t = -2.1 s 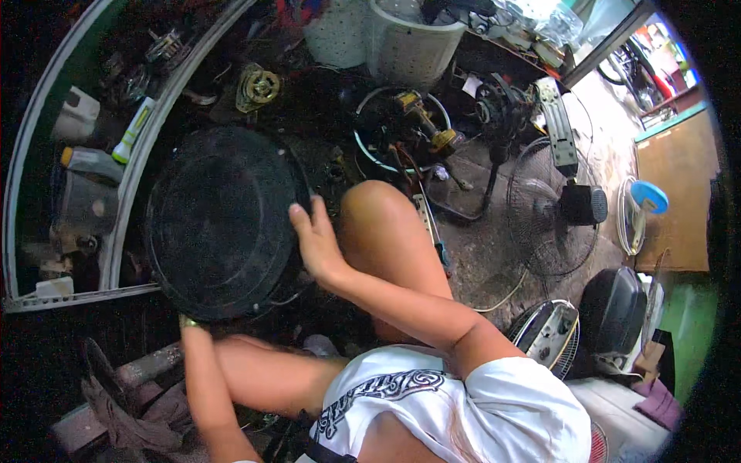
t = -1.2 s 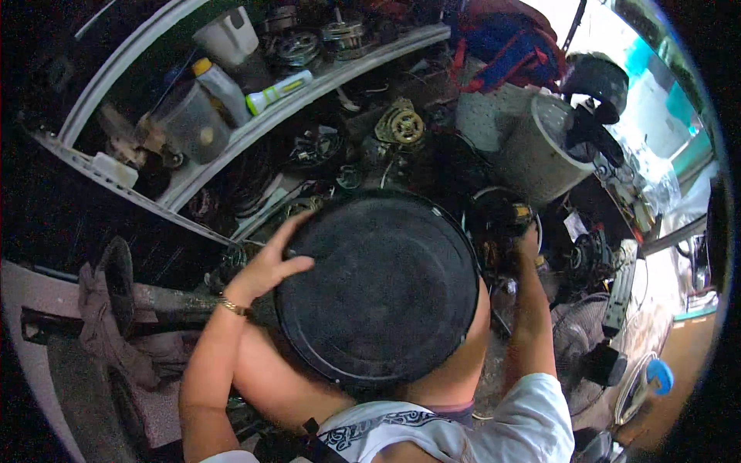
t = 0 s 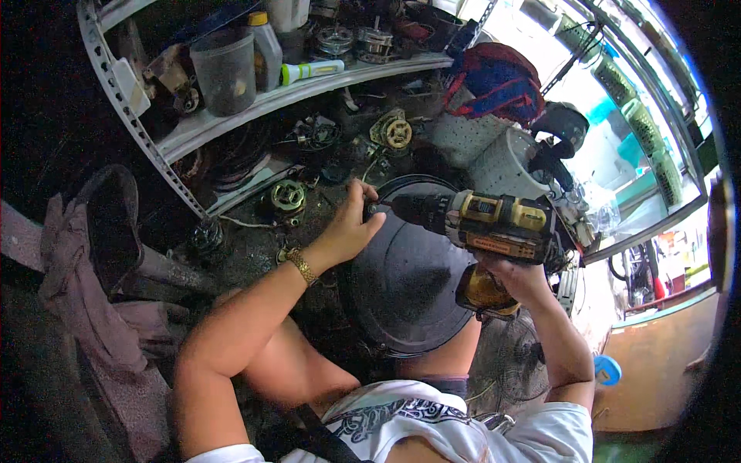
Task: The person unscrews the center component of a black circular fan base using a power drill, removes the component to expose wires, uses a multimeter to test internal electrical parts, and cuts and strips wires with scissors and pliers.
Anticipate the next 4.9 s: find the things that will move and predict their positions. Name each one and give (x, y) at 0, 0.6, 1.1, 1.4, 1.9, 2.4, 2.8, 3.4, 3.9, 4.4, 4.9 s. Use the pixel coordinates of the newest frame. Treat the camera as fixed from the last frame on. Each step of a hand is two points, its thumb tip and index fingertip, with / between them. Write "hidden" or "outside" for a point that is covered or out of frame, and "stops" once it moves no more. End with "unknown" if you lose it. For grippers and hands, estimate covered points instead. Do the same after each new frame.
black circular fan base: (408, 266) (413, 263) (420, 264) (419, 264) (420, 260) (419, 260) (418, 259) (421, 256) (400, 250) (405, 255) (388, 258)
round black base cover: (410, 270) (416, 265) (422, 267) (421, 267) (421, 260) (420, 260) (419, 259) (422, 257) (400, 250) (405, 255) (388, 258)
yellow and black power drill: (492, 237) (496, 238) (485, 188) (491, 186) (553, 231) (546, 237) (542, 235) (547, 220) (544, 229) (554, 291) (531, 347)
left hand: (381, 217)/(372, 193) (396, 209)/(382, 192) (392, 206)/(381, 188) (391, 203)/(382, 189) (387, 203)/(378, 193) (384, 202)/(377, 192) (385, 203)/(376, 196) (389, 188)/(386, 181) (469, 200)/(468, 189) (480, 174)/(473, 174) (467, 289)/(469, 288)
right hand: (476, 260)/(484, 230) (475, 262)/(486, 222) (464, 218)/(455, 184) (469, 219)/(460, 189) (542, 230)/(543, 217) (537, 237)/(537, 229) (534, 237)/(534, 227) (534, 220)/(529, 208) (530, 223)/(528, 212) (545, 301)/(548, 282) (514, 362)/(518, 345)

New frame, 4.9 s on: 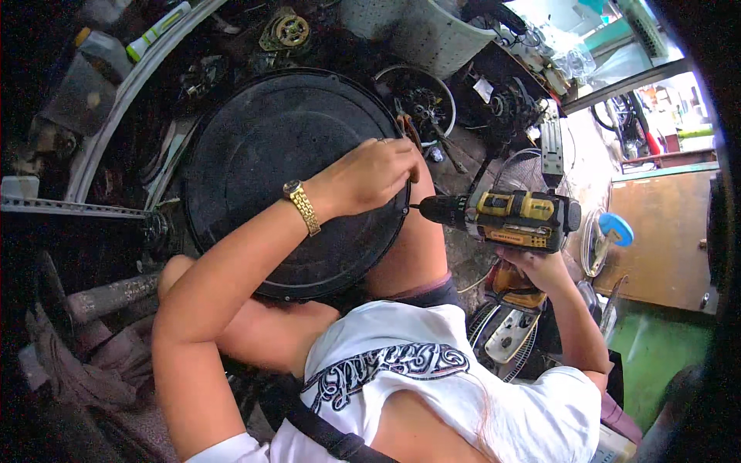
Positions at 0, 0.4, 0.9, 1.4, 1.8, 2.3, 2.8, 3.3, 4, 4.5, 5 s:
black circular fan base: (289, 176) (296, 181) (297, 182) (302, 179) (303, 178) (308, 180) (311, 177) (311, 176) (311, 177) (303, 180) (294, 186)
round black base cover: (289, 176) (296, 181) (297, 182) (302, 180) (303, 179) (308, 180) (311, 177) (310, 176) (310, 178) (302, 181) (294, 188)
yellow and black power drill: (519, 229) (517, 234) (513, 239) (504, 253) (534, 271) (401, 353) (381, 357) (379, 362) (361, 364) (373, 369) (528, 202)
left hand: (405, 177)/(407, 174) (405, 198)/(407, 187) (398, 214)/(406, 202) (404, 217)/(408, 203) (405, 199)/(398, 190) (298, 299)/(297, 268) (296, 293)/(297, 266) (292, 283)/(299, 264) (290, 282)/(295, 263) (293, 295)/(294, 290) (250, 255)/(246, 251)
right hand: (499, 255)/(499, 230) (502, 262)/(504, 236) (496, 266)/(497, 241) (490, 277)/(503, 228) (513, 300)/(532, 247) (419, 345)/(399, 317) (406, 347)/(376, 321) (404, 357)/(372, 326) (387, 353)/(357, 321) (395, 357)/(368, 327) (500, 234)/(503, 209)

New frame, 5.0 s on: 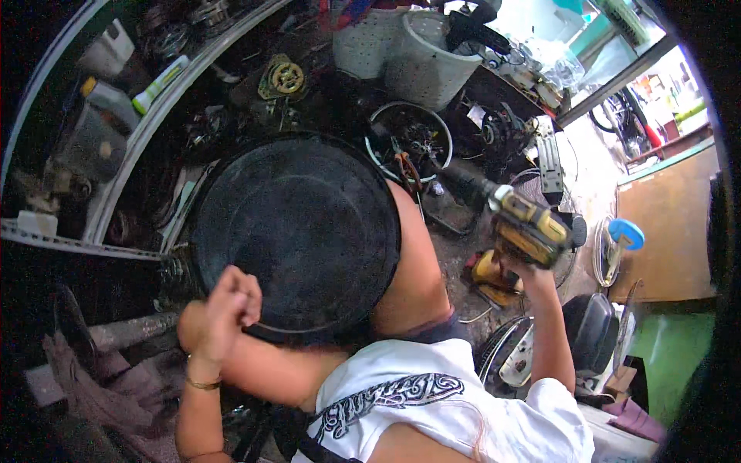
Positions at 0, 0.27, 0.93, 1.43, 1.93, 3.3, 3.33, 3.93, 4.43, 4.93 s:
black circular fan base: (295, 235) (295, 235) (295, 235) (295, 235) (269, 246) (307, 233) (306, 232) (326, 234) (318, 215) (290, 221)
round black base cover: (295, 237) (295, 237) (295, 237) (295, 237) (267, 246) (291, 239) (290, 237) (309, 243) (306, 211) (408, 96)
yellow and black power drill: (521, 231) (449, 238) (430, 227) (433, 216) stops
left hand: (255, 303)/(250, 299) (249, 225)/(257, 228) (345, 159)/(359, 162) (414, 167)/(426, 146) (200, 189)/(184, 164) (234, 170)/(245, 161) (235, 170)/(246, 162) (249, 162)/(262, 156) (216, 166)/(222, 159) (187, 168)/(195, 169)
right hand: (498, 264)/(500, 239) (452, 262)/(460, 225) (439, 238)/(440, 213) (417, 152)/(401, 147) (366, 171)/(354, 179) (294, 150)/(280, 129) (294, 154)/(277, 133) (286, 184)/(264, 160) (332, 89)/(317, 54) (445, 113)/(441, 112)

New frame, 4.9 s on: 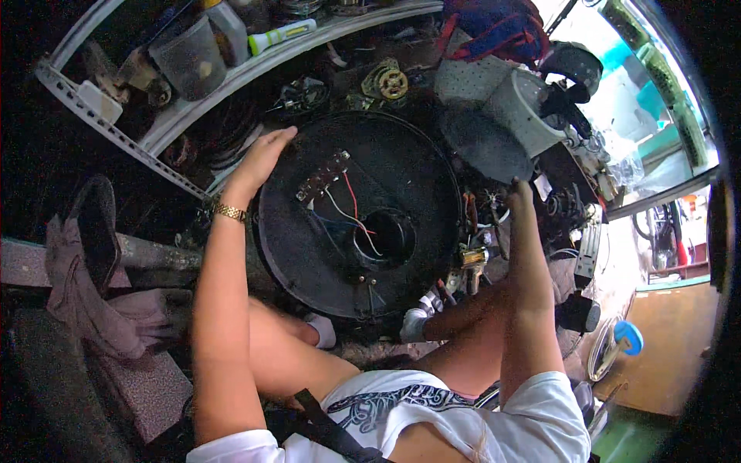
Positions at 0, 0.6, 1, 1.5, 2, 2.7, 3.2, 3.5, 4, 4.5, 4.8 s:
black circular fan base: (359, 218) (354, 221) (354, 220) (349, 225) (353, 206) (356, 209) (358, 209) (364, 209) (369, 203) (339, 175) (326, 184)
round black base cover: (486, 146) (473, 179) (478, 181) stops
left hand: (289, 129)/(289, 133) (294, 133)/(296, 139) (297, 129)/(299, 135) (280, 118)/(278, 120) (327, 185)/(320, 183) (357, 193)/(348, 196) (370, 214)/(370, 205) (382, 237)/(381, 215) (368, 206)/(354, 197) (342, 142)/(328, 144) (321, 136)/(311, 152)
right hand: (510, 172)/(507, 170) (494, 182)/(493, 178) (464, 155)/(453, 152) (448, 177)/(440, 173) (454, 183)/(445, 183) (459, 188)/(446, 187) (460, 188)/(449, 188) (464, 190)/(453, 189) (467, 197)/(453, 195) (424, 167)/(421, 166) (398, 196)/(396, 191)

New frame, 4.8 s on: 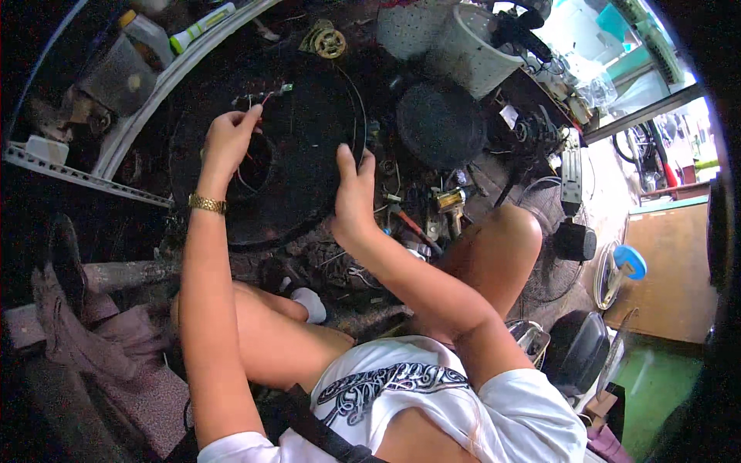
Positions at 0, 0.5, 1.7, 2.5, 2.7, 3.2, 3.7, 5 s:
black circular fan base: (269, 150) (267, 156) (269, 139) (275, 139) (273, 137) (287, 144) (287, 144) (265, 114)
left hand: (259, 105)/(255, 124) (243, 114)/(249, 131) (224, 101)/(237, 110) (216, 112)/(234, 116) (228, 108)/(230, 109) (251, 114)/(243, 110) (249, 118)/(244, 113) (255, 106)/(249, 94)
right hand: (348, 146)/(350, 143) (415, 189)/(422, 188) (359, 238)/(369, 221) (417, 196)/(419, 186) (412, 188)/(414, 180) (398, 99)/(380, 110) (371, 125)/(380, 124) outside

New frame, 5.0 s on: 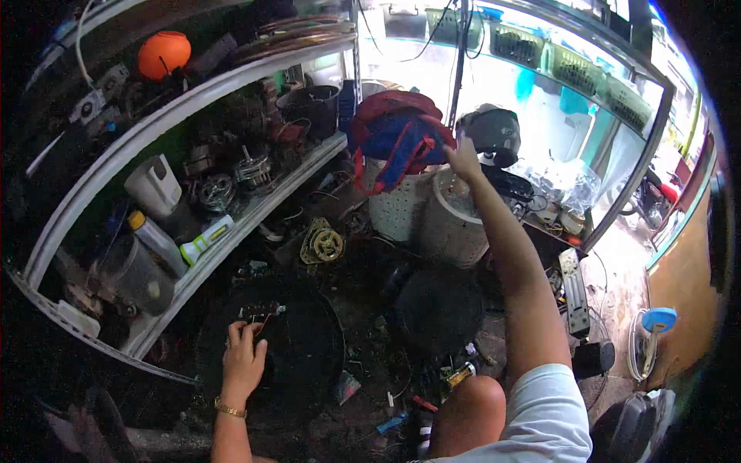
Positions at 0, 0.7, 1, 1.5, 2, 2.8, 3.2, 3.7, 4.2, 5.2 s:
black circular fan base: (272, 347) (254, 339) (256, 334) (259, 330) (258, 327) (258, 328) (264, 322) (264, 320) (270, 353) (303, 309)
red and blue backpack: (399, 137) (387, 151) (391, 151) (390, 157) (391, 151) (388, 159) (398, 158) (390, 159) stops
left hand: (263, 341)/(255, 327) (244, 336)/(240, 322) (245, 334)/(240, 321) (245, 329)/(242, 316) (244, 329)/(241, 315) (246, 330)/(242, 316) (249, 325)/(246, 311) (255, 315)/(248, 306) (251, 321)/(239, 307) (247, 308)/(232, 269)
right hand: (442, 147)/(457, 137) (402, 201)/(397, 188) (395, 201)/(393, 194) (390, 204)/(387, 202) (409, 140)/(409, 135) (372, 163)/(370, 153) (377, 160)/(375, 148) (374, 261)/(367, 254) (338, 358)/(331, 332) (368, 298)/(374, 269)

